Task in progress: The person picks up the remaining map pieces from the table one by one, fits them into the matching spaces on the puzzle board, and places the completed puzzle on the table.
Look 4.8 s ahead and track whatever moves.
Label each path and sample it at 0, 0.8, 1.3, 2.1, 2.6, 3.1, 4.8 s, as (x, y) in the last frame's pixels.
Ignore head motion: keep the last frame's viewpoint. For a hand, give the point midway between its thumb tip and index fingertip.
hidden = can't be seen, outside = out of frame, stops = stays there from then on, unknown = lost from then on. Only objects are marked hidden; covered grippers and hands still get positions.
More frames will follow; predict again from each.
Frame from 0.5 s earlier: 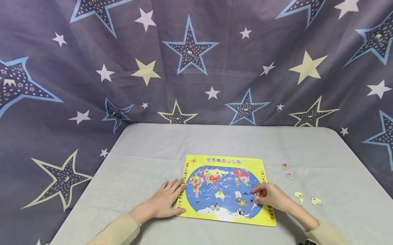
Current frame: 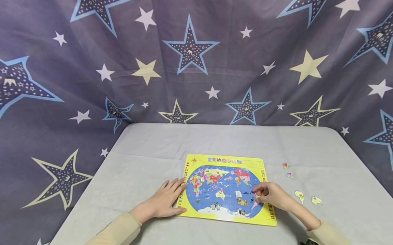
tiny pale multicolored map piece: hidden hidden hidden (282, 190) (282, 190) (281, 191) (274, 186)
right hand: (249, 196) (252, 191) (259, 188) (275, 182) (277, 187) (274, 191) (269, 186)

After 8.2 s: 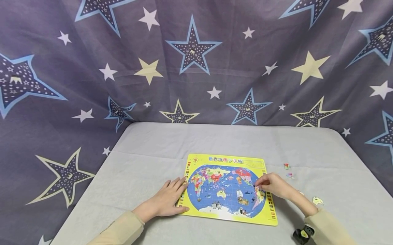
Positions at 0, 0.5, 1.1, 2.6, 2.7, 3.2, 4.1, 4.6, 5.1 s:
right hand: (252, 186) (252, 186) (251, 186) (252, 187) (252, 187) (256, 185) (275, 183) (285, 183) (292, 188)

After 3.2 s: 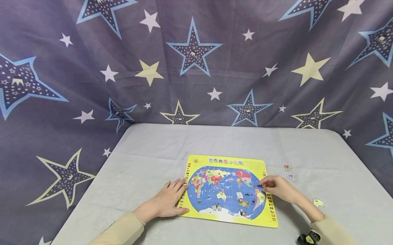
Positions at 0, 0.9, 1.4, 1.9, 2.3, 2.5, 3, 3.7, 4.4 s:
right hand: (256, 186) (275, 184) (286, 185) (292, 190) (293, 193) (293, 195) (293, 198) stops

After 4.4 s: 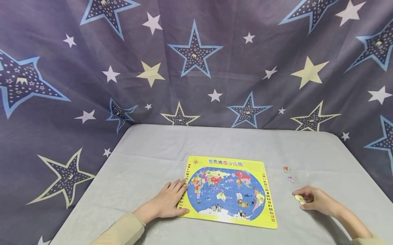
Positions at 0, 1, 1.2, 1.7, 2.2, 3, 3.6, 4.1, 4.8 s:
yellow tapered map piece: (300, 199) (301, 199) (301, 198) (300, 199) (292, 196) (274, 191) (266, 193) (263, 194) (260, 196)
right hand: (291, 200) (292, 198) (291, 197) (290, 194) (284, 191) (269, 187) (261, 188) (258, 189) (254, 192)

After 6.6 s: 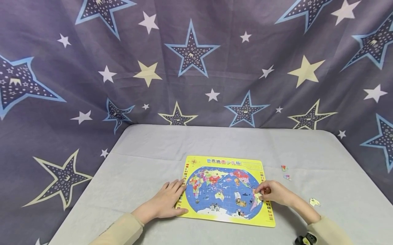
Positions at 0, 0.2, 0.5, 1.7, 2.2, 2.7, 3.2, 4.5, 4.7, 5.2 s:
right hand: (252, 195) (252, 195) (252, 195) (252, 195) (252, 195) (253, 191) (259, 184) (277, 167) stops

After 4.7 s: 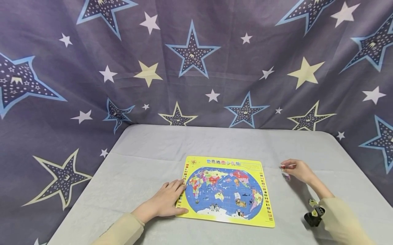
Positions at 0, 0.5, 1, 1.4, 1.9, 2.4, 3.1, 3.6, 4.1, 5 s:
red and green map piece: (283, 167) (284, 168) (284, 167) (284, 168) (284, 168) (285, 169) (284, 169) (282, 168) (271, 167) (249, 169)
right hand: (277, 167) (278, 167) (278, 167) (278, 167) (278, 168) (279, 168) (280, 167) (278, 166) (267, 166) (244, 169)

